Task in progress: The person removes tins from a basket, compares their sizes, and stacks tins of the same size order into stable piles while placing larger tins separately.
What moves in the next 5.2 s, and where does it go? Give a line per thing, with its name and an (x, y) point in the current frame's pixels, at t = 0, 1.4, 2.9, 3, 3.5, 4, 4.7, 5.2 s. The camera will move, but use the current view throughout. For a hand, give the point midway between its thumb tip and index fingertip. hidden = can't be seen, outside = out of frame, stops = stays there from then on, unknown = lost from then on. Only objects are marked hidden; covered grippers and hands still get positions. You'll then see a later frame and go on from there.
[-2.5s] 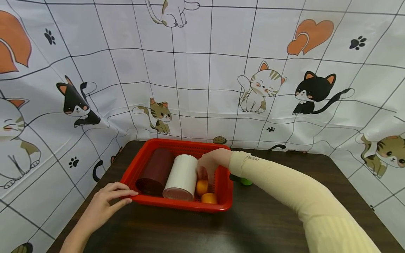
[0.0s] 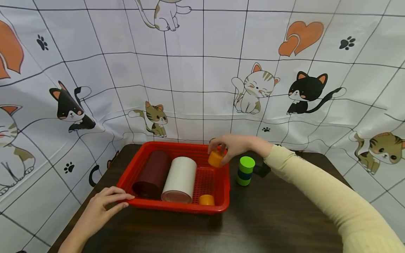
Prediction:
small orange tin: (216, 159) (247, 153) stops
right hand: (212, 159) (241, 153) (244, 157) (244, 156) (244, 156) (234, 153) (203, 186) (201, 198)

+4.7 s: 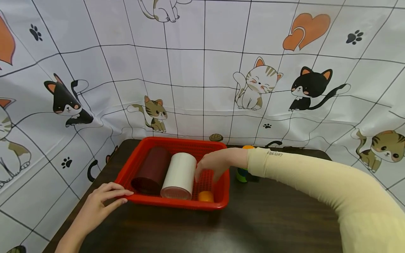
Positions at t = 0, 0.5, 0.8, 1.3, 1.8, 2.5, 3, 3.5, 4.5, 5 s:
small orange tin: (206, 197) (206, 197) (206, 197) (206, 196) (209, 183) (223, 152) (244, 141) (251, 143) (253, 147) (253, 147)
right hand: (203, 183) (201, 195) (202, 197) (205, 193) (207, 181) (217, 150) (239, 139) (246, 141) (248, 145) (249, 144)

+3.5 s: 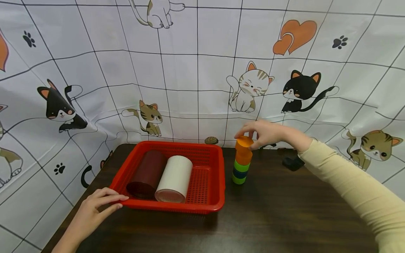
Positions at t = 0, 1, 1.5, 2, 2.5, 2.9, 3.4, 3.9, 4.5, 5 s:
right hand: (240, 143) (242, 146) (243, 146) (237, 144) (206, 150) (180, 167) (168, 186) (166, 195) (168, 195) (170, 194)

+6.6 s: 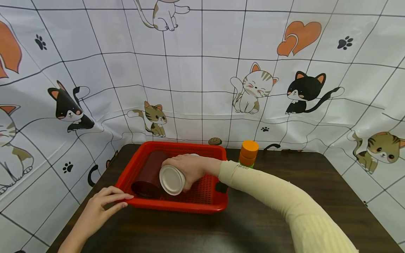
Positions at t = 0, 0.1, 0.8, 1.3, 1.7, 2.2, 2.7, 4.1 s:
large white tin: (178, 176) (178, 176) (184, 159) (195, 144) (207, 137) (245, 120) (283, 116) (284, 159)
right hand: (169, 179) (169, 176) (176, 153) (193, 135) (206, 126) (246, 109) (286, 107) (287, 149)

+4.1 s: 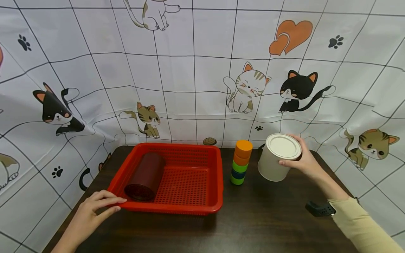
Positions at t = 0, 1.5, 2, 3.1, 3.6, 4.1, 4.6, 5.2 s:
large white tin: (278, 158) (269, 179) (270, 179) (269, 179) (266, 180) stops
right hand: (280, 148) (270, 167) (272, 167) (273, 166) (275, 165) (277, 142) (239, 123) (180, 140)

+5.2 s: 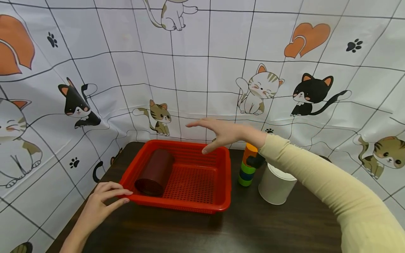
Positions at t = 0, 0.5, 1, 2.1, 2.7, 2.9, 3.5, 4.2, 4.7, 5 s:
right hand: (192, 138) (162, 157) (153, 164) (146, 183) (147, 187) (149, 187) (152, 185) (151, 181) (152, 174) (153, 171)

